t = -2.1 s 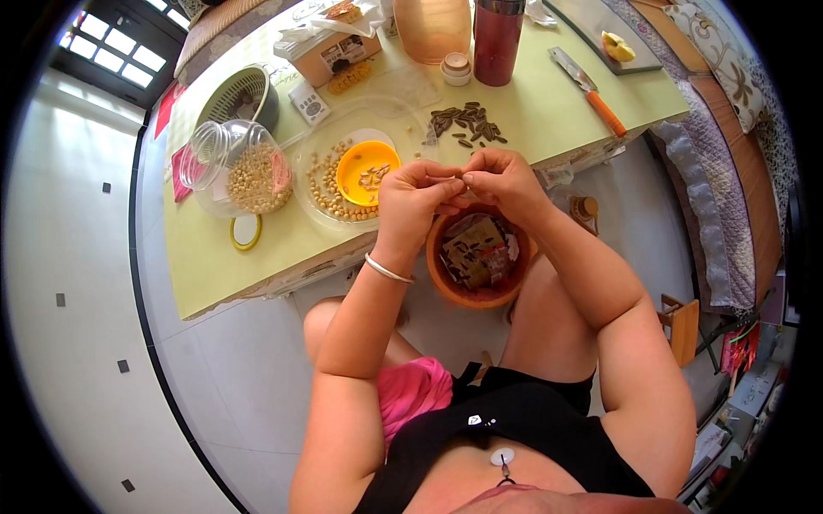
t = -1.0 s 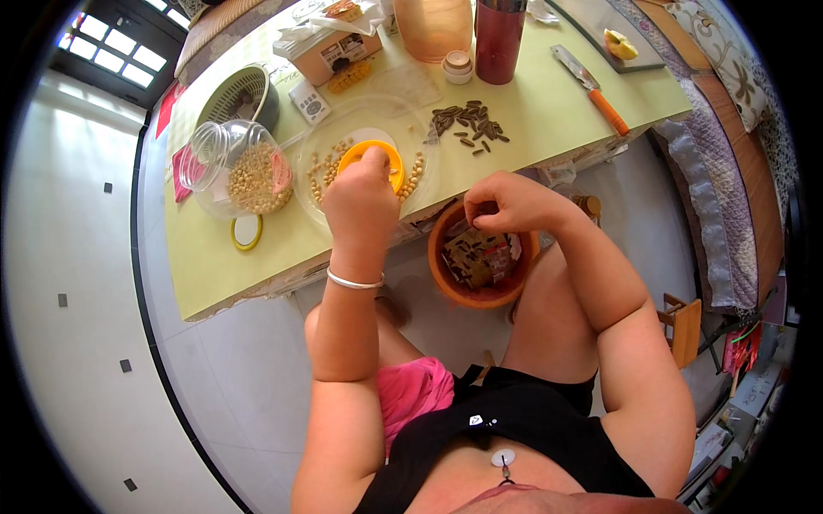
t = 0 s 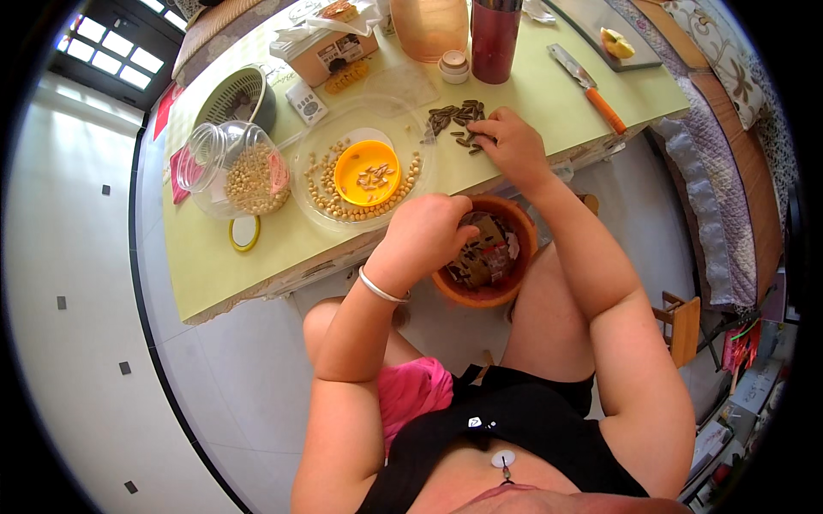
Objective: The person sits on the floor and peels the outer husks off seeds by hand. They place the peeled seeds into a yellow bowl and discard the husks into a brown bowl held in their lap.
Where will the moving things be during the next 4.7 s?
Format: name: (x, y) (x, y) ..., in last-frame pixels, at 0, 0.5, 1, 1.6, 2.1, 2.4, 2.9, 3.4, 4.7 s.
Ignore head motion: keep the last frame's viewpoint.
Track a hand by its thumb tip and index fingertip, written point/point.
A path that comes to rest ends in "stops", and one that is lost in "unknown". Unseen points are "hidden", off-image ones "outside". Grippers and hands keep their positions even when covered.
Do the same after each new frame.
orange plastic waste bin: (484, 252) (484, 252) (484, 252) (484, 252) (484, 252) (484, 252) (465, 263) (446, 274) (455, 275)
sunflower seed: hidden (487, 123) (449, 180) (370, 160) (333, 171) (331, 175) (330, 171) (323, 170) (334, 160)
left hand: (469, 232)/(461, 217) (460, 208)/(452, 192) (449, 190)/(446, 173) (367, 170)/(362, 160) (331, 180)/(325, 170) (334, 183)/(327, 172) (326, 180)/(321, 170) (320, 177)/(315, 170) (332, 168)/(328, 162)
right hand: (481, 136)/(474, 127) (491, 122)/(489, 117) (458, 177)/(451, 176) (576, 219)/(570, 227) (573, 210)/(572, 218) (525, 213)/(535, 213) (507, 240)/(518, 239) (515, 241)/(525, 238) (561, 205)/(558, 210)

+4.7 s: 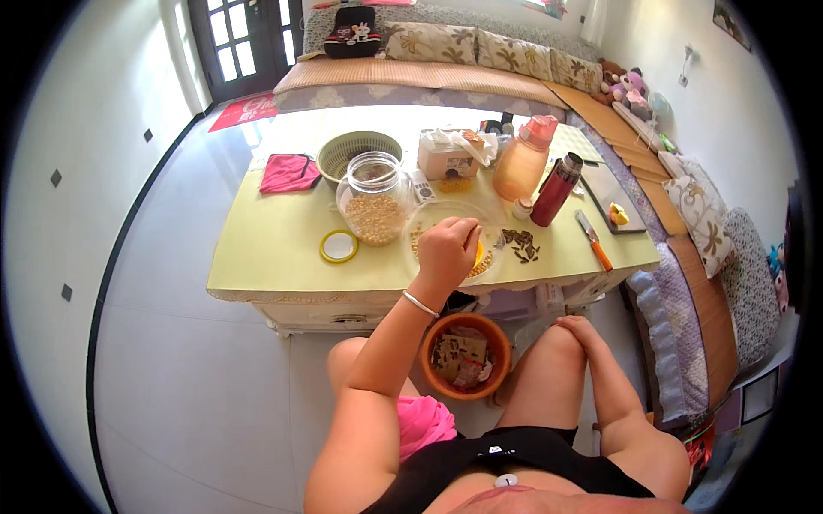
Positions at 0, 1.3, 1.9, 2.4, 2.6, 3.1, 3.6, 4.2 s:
sunflower seed: (480, 225) (494, 283) (507, 280) (508, 280) (509, 278) (508, 279) hidden hidden
left hand: (476, 229)/(475, 224) (492, 285)/(496, 275) (505, 286)/(510, 278) (509, 285)/(511, 273) (507, 282)/(507, 271) (502, 278)/(506, 273) (504, 290)/(508, 285) (467, 249)/(466, 248)
right hand: (557, 319)/(552, 325) (498, 286)/(494, 287) (506, 282)/(504, 284) (513, 280)/(511, 282) (515, 279)/(512, 280) (520, 286)/(515, 281) (503, 301)/(492, 293) (498, 308)/(492, 307)

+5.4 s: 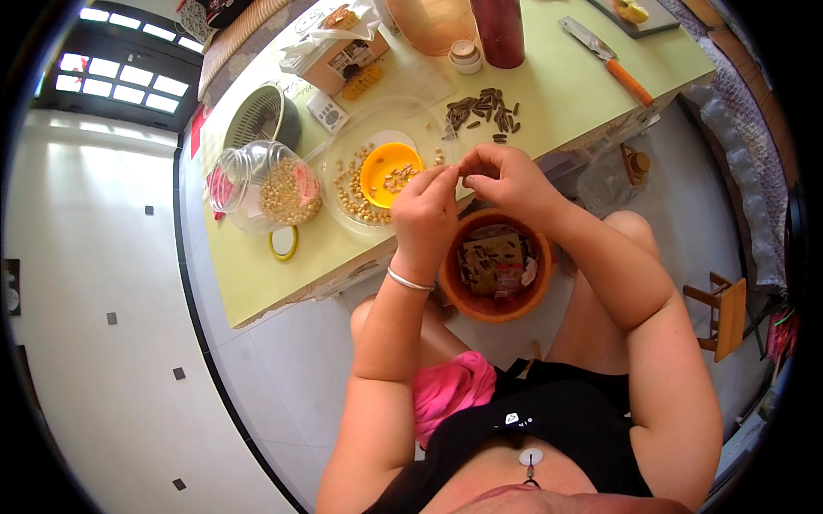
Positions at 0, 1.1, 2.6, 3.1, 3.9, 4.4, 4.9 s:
sunflower seed: hidden hidden hidden hidden (464, 160) (466, 166) (465, 178)
left hand: (452, 178)/(455, 164) (464, 192)/(461, 180) (442, 201)/(435, 195) (405, 177)/(403, 172) (456, 173)/(454, 165) (463, 175)/(461, 165) (463, 184)/(460, 174)
right hand: (465, 177)/(465, 177) (471, 182)/(469, 184) (477, 240)/(456, 239) (507, 133)/(505, 130) (478, 157)/(472, 149) (469, 170)/(468, 170) (469, 175)/(467, 179)

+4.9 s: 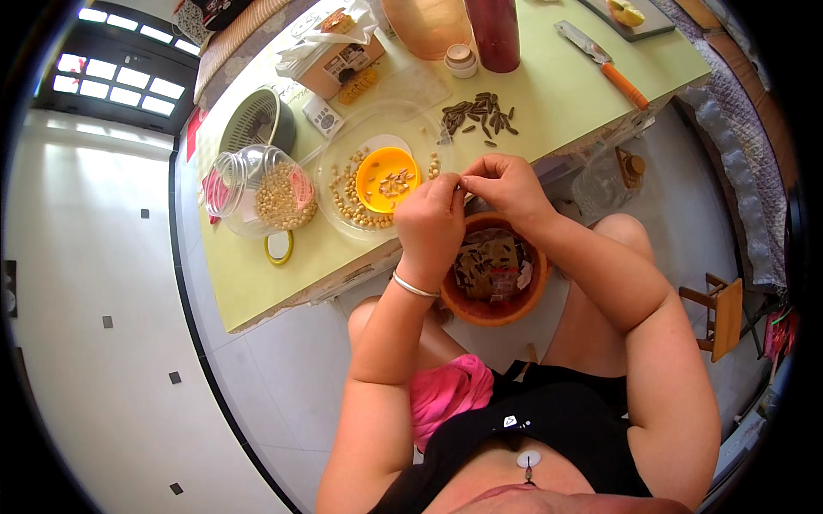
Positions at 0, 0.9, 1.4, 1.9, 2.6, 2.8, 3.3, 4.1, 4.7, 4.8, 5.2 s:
sunflower seed: hidden hidden hidden hidden hidden hidden (495, 127) (458, 174) (460, 183) (461, 182) (454, 182)
left hand: (459, 188)/(456, 178) (460, 197)/(460, 190) (460, 198)/(455, 185) (456, 192)/(454, 183) (453, 248)/(462, 239) (461, 253)/(466, 246) (475, 213)/(476, 205) (455, 183)/(455, 171) (461, 189)/(459, 179) (459, 189)/(457, 178) (455, 191)/(451, 175)
right hand: (464, 179)/(462, 183) (467, 190)/(464, 192) (463, 186)/(466, 190) (466, 187)/(464, 189) (485, 137)/(487, 143) (509, 119)/(511, 117) (503, 126)/(499, 120) (461, 175)/(461, 177) stops

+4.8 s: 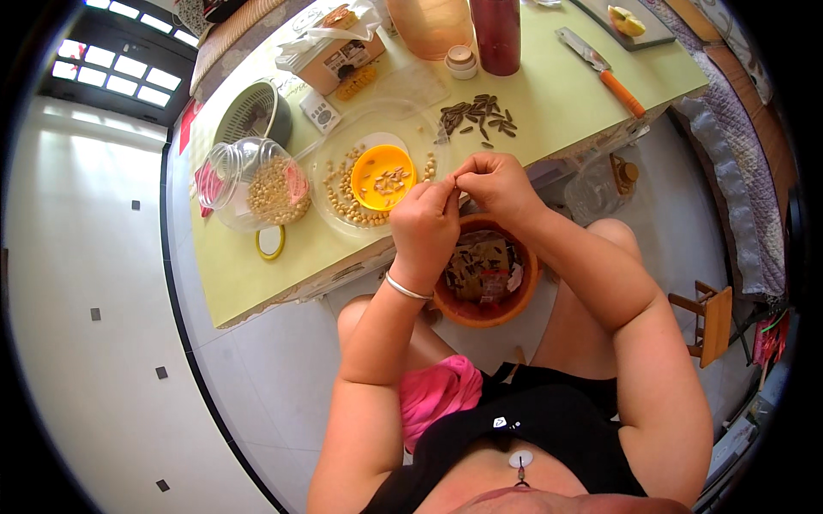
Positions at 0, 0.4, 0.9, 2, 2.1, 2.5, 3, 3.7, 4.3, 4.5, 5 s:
left hand: (454, 189)/(453, 178) (451, 191)/(446, 175) (448, 186)/(444, 174) (463, 213)/(456, 208) (461, 210)/(453, 206) (439, 182)/(440, 170) (442, 185)/(443, 171) (450, 194)/(448, 176) stops
right hand: (456, 180)/(454, 183) (456, 179)/(455, 181) (454, 180)/(454, 182) (484, 133)/(488, 131) (486, 133)/(492, 130) (460, 174)/(459, 170) (450, 181)/(448, 182) (454, 181)/(456, 187) stops

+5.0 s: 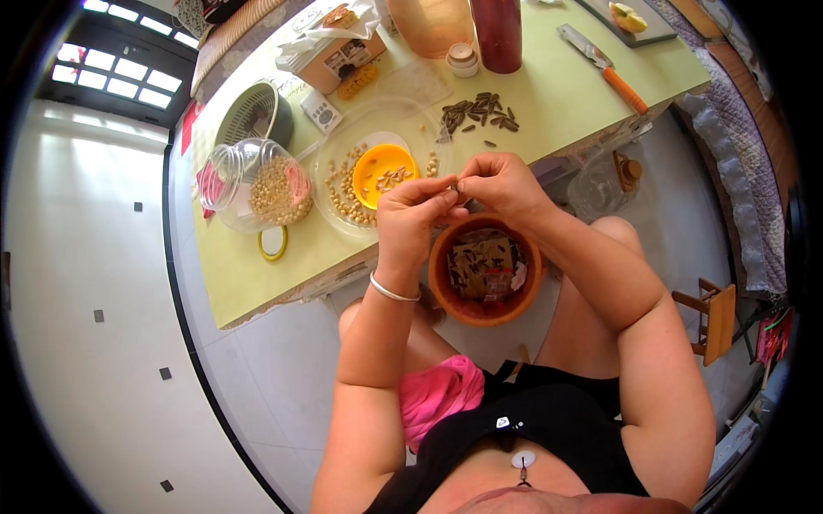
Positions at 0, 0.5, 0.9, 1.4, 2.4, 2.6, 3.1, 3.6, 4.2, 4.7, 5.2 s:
left hand: (451, 192)/(451, 179) (384, 177)/(381, 167) (369, 180)/(366, 173) (372, 179)/(374, 172) (389, 188)/(391, 174) (393, 184)/(395, 176) (422, 204)/(420, 194) (468, 207)/(464, 202) (457, 180)/(456, 164) (455, 179)/(457, 166) (456, 186)/(451, 167)
right hand: (460, 183)/(462, 189) (481, 228)/(477, 224) (486, 235)/(485, 226) (486, 233)/(475, 217) (473, 211)/(471, 205) (470, 198)/(474, 199) (525, 106)/(524, 103) (511, 121)/(512, 116) (467, 167)/(462, 151) (461, 171)/(459, 173) (463, 174)/(466, 178)

